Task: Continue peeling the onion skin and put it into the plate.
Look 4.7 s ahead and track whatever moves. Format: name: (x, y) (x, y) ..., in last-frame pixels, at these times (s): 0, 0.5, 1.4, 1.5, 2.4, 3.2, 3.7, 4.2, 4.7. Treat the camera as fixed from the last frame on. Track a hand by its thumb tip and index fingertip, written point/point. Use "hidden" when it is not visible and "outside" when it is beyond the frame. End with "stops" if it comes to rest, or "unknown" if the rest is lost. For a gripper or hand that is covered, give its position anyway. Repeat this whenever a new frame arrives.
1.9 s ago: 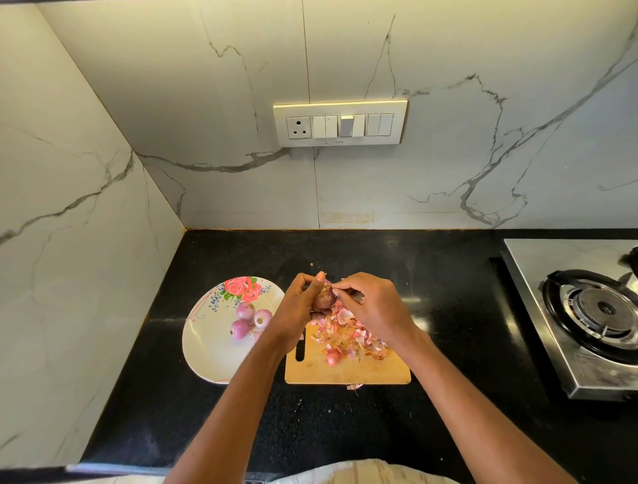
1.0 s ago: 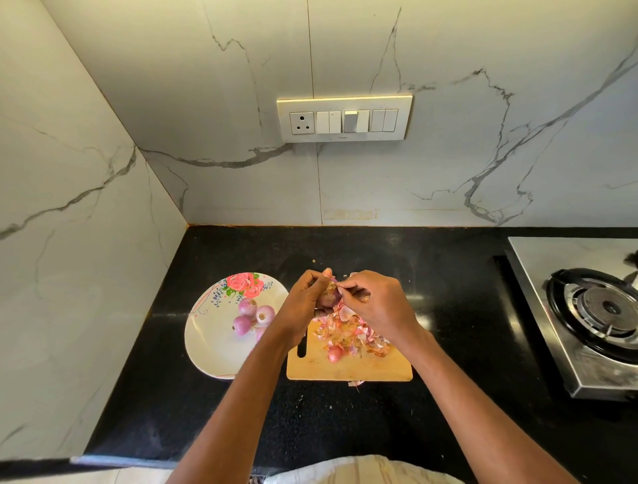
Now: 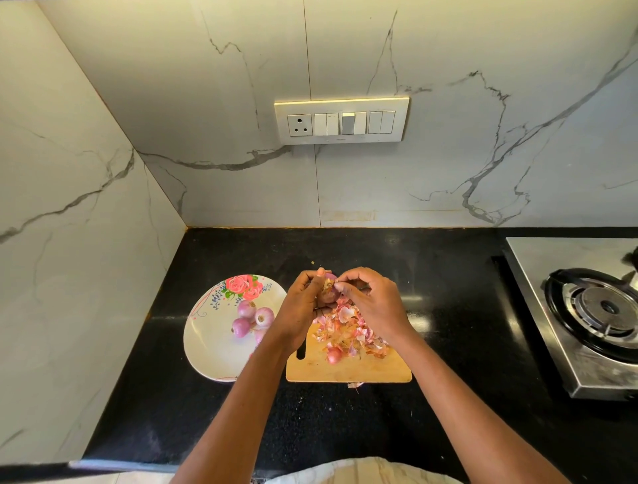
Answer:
left hand: (323, 271)/(332, 275) (311, 269)/(325, 271) (325, 274)/(336, 275) (326, 275)/(338, 276) (323, 274)/(333, 271) (329, 279)/(331, 272) (321, 278)/(325, 271) (329, 278)/(331, 270) (335, 282)/(330, 270)
right hand: (338, 285)/(338, 282) (363, 282)/(359, 281) (344, 283)/(343, 275) (344, 284)/(344, 276) (353, 284)/(353, 281) (349, 278)/(347, 275) (353, 290)/(350, 283) (341, 278)/(343, 270) (341, 283)/(341, 275)

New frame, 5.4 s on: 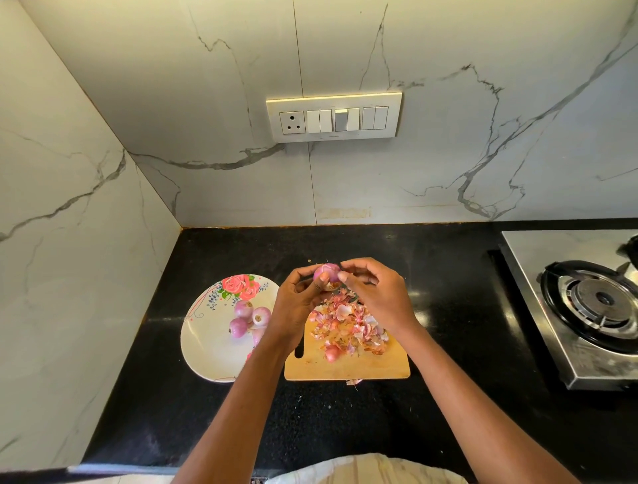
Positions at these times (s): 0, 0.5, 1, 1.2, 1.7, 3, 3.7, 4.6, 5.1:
small red onion: (328, 276) (328, 282) (328, 287) (327, 290) (324, 284) (327, 291) (325, 291) (326, 288) (323, 294)
left hand: (326, 277)/(324, 268) (322, 281)/(325, 274) (324, 283)/(326, 275) (323, 283)/(327, 276) (312, 281)/(320, 274) (328, 291)/(323, 281) (329, 291)/(321, 279) (327, 285)/(326, 278) (319, 289)/(319, 284)
right hand: (342, 275)/(342, 265) (360, 277)/(359, 272) (338, 289)/(336, 276) (334, 290)/(337, 280) (360, 285)/(357, 281) (343, 289)/(341, 284) (335, 291)/(343, 277) (339, 279)/(338, 275) (350, 291)/(343, 302)

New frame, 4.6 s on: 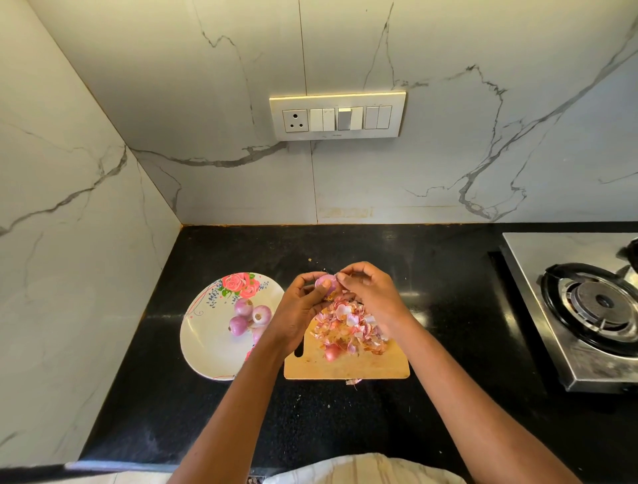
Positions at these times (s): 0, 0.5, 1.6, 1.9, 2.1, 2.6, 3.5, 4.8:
right hand: (340, 277)/(340, 273) (351, 289)/(343, 300) (339, 275)/(337, 269) (336, 279)/(338, 268) (348, 274)/(348, 266) (347, 289)/(345, 291) (334, 279)/(335, 272) (332, 286)/(333, 281)

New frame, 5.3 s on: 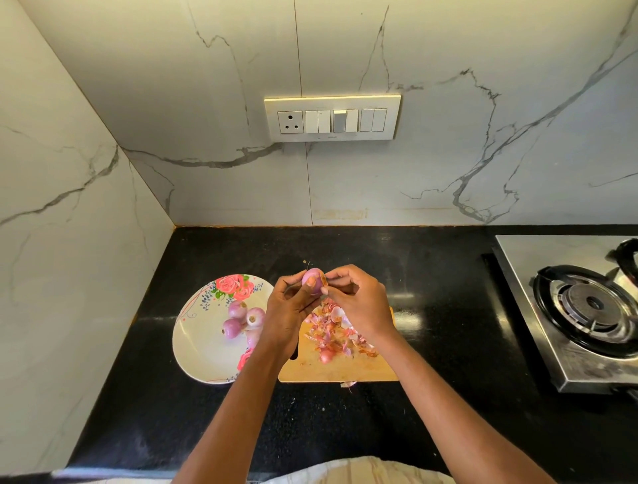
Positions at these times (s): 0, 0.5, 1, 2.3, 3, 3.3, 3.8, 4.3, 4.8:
right hand: (323, 288)/(327, 276) (326, 284)/(328, 272) (327, 290)/(334, 278) (326, 284)/(324, 270) (320, 285)/(324, 269) (328, 282)/(336, 268) (322, 281)/(326, 272) (345, 277)/(346, 270) (328, 279)/(323, 276)

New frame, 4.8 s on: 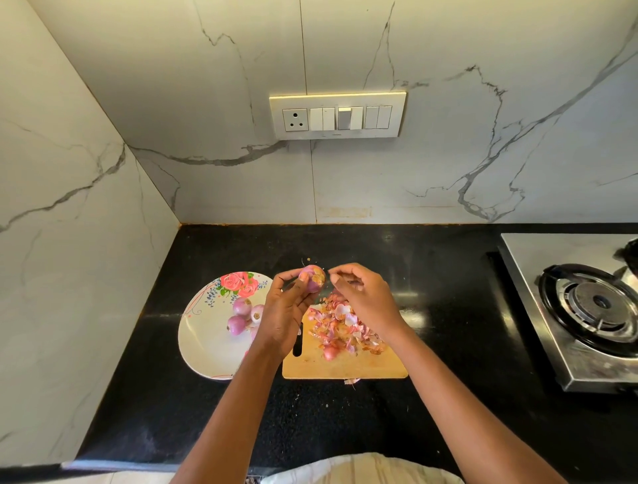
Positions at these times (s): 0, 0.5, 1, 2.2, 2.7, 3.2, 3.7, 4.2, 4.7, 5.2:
small red onion: (312, 278) (317, 279) (320, 277) (316, 280) (294, 275) (317, 276) (316, 277) (318, 274) (318, 274) (304, 273)
left hand: (308, 278)/(307, 272) (319, 283)/(310, 273) (317, 282)/(311, 270) (314, 277)/(314, 269) (286, 275)/(288, 272) (315, 272)/(312, 266) (312, 273)/(311, 270) (314, 274)/(311, 267) (317, 272)/(314, 260) (289, 272)/(298, 262)
right hand: (334, 276)/(329, 273) (329, 281)/(330, 271) (342, 273)/(343, 266) (332, 276)/(335, 270) (349, 271)/(343, 270) (329, 276)/(328, 262) (330, 277)/(330, 269) (332, 272)/(335, 269) (333, 273)/(335, 272) (357, 278)/(361, 273)

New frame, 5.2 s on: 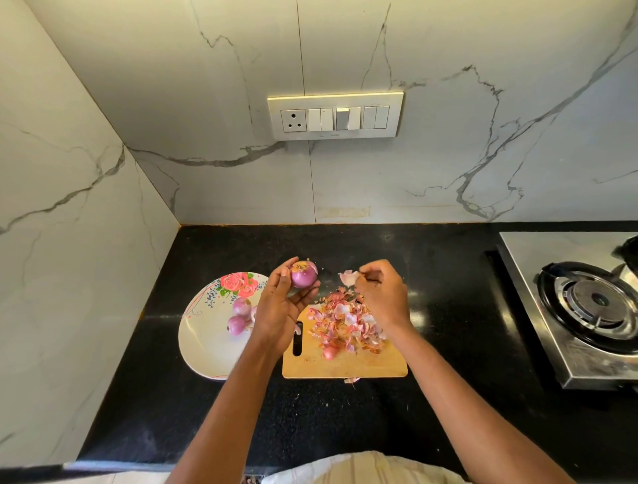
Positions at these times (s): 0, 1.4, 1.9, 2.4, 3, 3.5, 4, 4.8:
small red onion: (304, 273) (322, 282) (321, 288) (325, 291) (323, 294) (323, 290) stops
left hand: (289, 272)/(298, 263) (319, 276)/(322, 271) (316, 283)/(316, 278) (324, 282)/(323, 275) (317, 285)/(320, 281) (312, 283)/(320, 277) stops
right hand: (357, 278)/(361, 273) (342, 276)/(344, 273) (351, 297)/(345, 293) (333, 290)/(331, 277) (336, 284)/(333, 279) (346, 282)/(345, 281) (360, 288)/(358, 300) (355, 283)/(357, 272)

